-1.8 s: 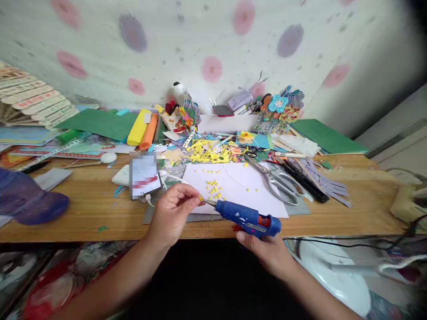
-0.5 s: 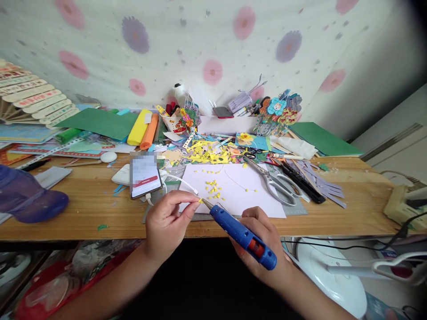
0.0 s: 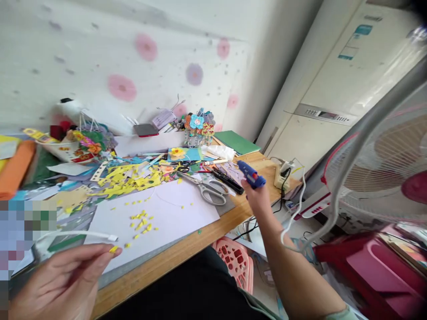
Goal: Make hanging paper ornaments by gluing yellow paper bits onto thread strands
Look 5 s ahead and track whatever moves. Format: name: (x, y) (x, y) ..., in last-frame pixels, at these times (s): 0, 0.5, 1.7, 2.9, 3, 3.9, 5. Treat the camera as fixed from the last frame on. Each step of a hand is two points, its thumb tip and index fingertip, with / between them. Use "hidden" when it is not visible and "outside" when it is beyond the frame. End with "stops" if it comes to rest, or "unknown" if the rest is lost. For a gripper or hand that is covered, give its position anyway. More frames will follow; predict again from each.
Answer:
blue hot glue gun: (251, 175) (264, 170) (260, 177) stops
white thread strand with yellow bits: (169, 203) (169, 203) (147, 223) (119, 248) (118, 249) (132, 239) (106, 260)
small yellow paper bit: (108, 256) (117, 250) (129, 242) (108, 253) (106, 254) hidden hidden
right hand: (241, 180)/(243, 181) (260, 174)/(270, 172) (137, 220)/(146, 223) (118, 251)/(115, 257) (115, 253)/(112, 261) (126, 241)/(130, 246) (160, 228)/(152, 229)

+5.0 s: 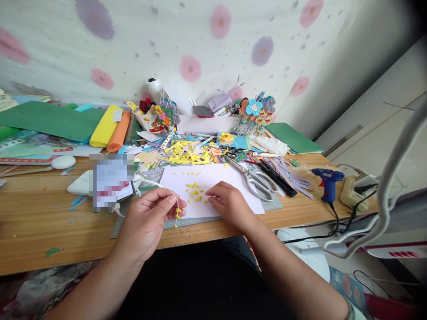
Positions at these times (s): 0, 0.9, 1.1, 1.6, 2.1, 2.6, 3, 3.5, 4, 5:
blue hot glue gun: (328, 180) (328, 180) (328, 180) (328, 180) (330, 172) (239, 220) (225, 229) (224, 237) (218, 251) hidden
white thread strand with yellow bits: (177, 208) (184, 198) (183, 199) (181, 198) (179, 198) (166, 198) (162, 202) (157, 206) (155, 209) (173, 196)
small yellow paper bit: hidden (193, 198) (190, 198) (183, 190) (184, 192) (174, 193) (171, 199) (171, 203) (169, 203) (180, 190)
left hand: (180, 198)/(176, 200) (187, 201)/(189, 203) (186, 204)/(188, 207) (180, 195)/(176, 192) (178, 195)/(174, 192) (169, 198)/(167, 198) (166, 203)/(167, 205) (164, 210)/(166, 213) (163, 211)/(165, 214) (169, 196)/(167, 194)
right hand: (211, 199)/(205, 197) (196, 199)/(195, 202) (194, 199)/(194, 203) (276, 180)/(276, 175) (317, 177)/(320, 179) (222, 230)/(229, 232) (215, 233)/(219, 235) (216, 239)/(217, 240) (215, 245)/(216, 245) unknown

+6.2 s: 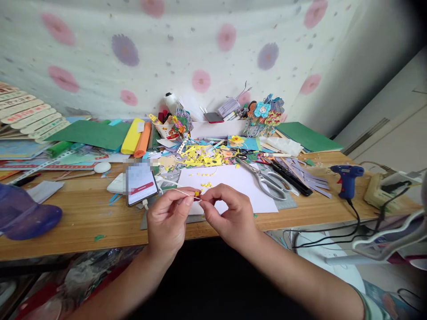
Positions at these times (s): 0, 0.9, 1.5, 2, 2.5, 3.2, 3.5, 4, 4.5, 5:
white thread strand with yellow bits: (192, 196) (191, 194) (187, 193) (185, 194) (187, 195) (183, 203) (181, 200) (181, 201) (188, 198) (202, 195)
small yellow paper bit: (197, 193) (195, 192) (193, 193) (189, 194) (191, 196) (194, 198) (192, 195) (192, 196) hidden hidden
left hand: (192, 197)/(192, 197) (194, 196)/(191, 195) (195, 196)/(184, 191) (187, 195)/(179, 185) (189, 199)/(186, 190) (192, 202)/(191, 198) (189, 199)/(188, 197) (190, 199)/(185, 200) (197, 196)/(189, 194) (205, 196)/(203, 202)
right hand: (204, 202)/(203, 207) (205, 194)/(204, 200) (197, 188)/(196, 193) (195, 195)/(195, 199) (196, 199)/(195, 204) (197, 202)/(198, 206) (197, 202)/(197, 207) (197, 205)/(196, 209) (199, 195)/(199, 197) (205, 189)/(206, 195)

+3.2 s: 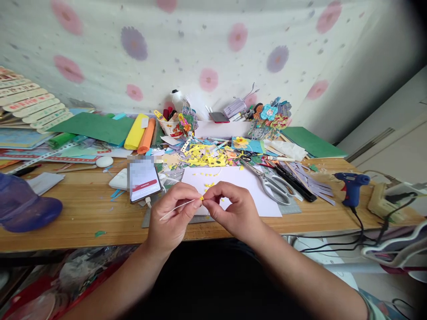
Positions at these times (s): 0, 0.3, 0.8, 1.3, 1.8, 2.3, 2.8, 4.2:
white thread strand with yellow bits: (190, 203) (189, 200) (188, 201) (195, 198) (209, 196) (212, 193) (196, 192) (212, 208)
left hand: (199, 202)/(200, 199) (196, 199)/(195, 197) (197, 199)/(193, 200) (204, 196)/(196, 194) (212, 197)/(209, 202) (208, 193)/(207, 191) (200, 186)/(197, 194) (215, 196)/(218, 198)
right hand: (205, 202)/(205, 207) (204, 203)/(205, 207) (203, 206)/(203, 210) (206, 196)/(206, 198) (212, 190)/(213, 196) (214, 193)/(218, 199) (228, 184)/(226, 185) (219, 194)/(219, 197)

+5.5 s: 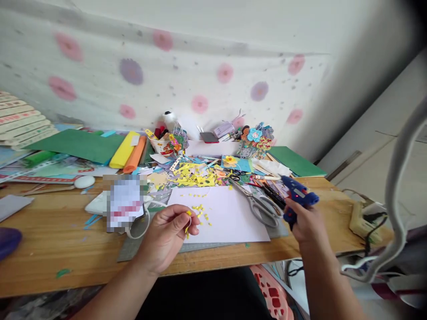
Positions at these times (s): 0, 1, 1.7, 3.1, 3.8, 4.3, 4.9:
blue hot glue gun: (298, 195) (232, 253) (232, 264) (333, 197) (331, 211) stops
white thread strand with yellow bits: (187, 228) (175, 239) (178, 244) (192, 232) (178, 226) (194, 200) (175, 216)
small yellow paper bit: (189, 212) (178, 229) (178, 230) (187, 218) (177, 212) (181, 218) (178, 217)
left hand: (190, 216)/(191, 215) (177, 230)/(184, 225) (179, 231)/(185, 228) (190, 223)/(190, 219) (176, 218)/(176, 216) (181, 223)/(181, 218) (178, 222)/(178, 218)
right hand: (278, 200)/(282, 199) (221, 262)/(223, 256) (221, 271)/(226, 265) (324, 199)/(338, 199) (176, 235)/(179, 236) (198, 198)/(195, 202) (187, 221)/(180, 218)

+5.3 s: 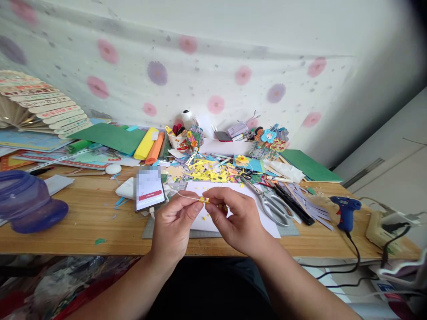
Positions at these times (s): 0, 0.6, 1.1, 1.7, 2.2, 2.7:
white thread strand with yellow bits: (199, 199) (198, 199) (202, 205) (209, 208) (205, 206) (208, 208)
small yellow paper bit: (204, 200) (201, 201) (203, 204) (212, 210) stops
left hand: (201, 203)/(202, 203) (201, 201)/(201, 204) (201, 205)/(203, 210) (210, 211)/(216, 213) (210, 209)/(213, 216) (207, 205)/(214, 213)
right hand: (210, 206)/(202, 201) (207, 212)/(197, 195) (210, 205)/(204, 200) (209, 202)/(214, 206) stops

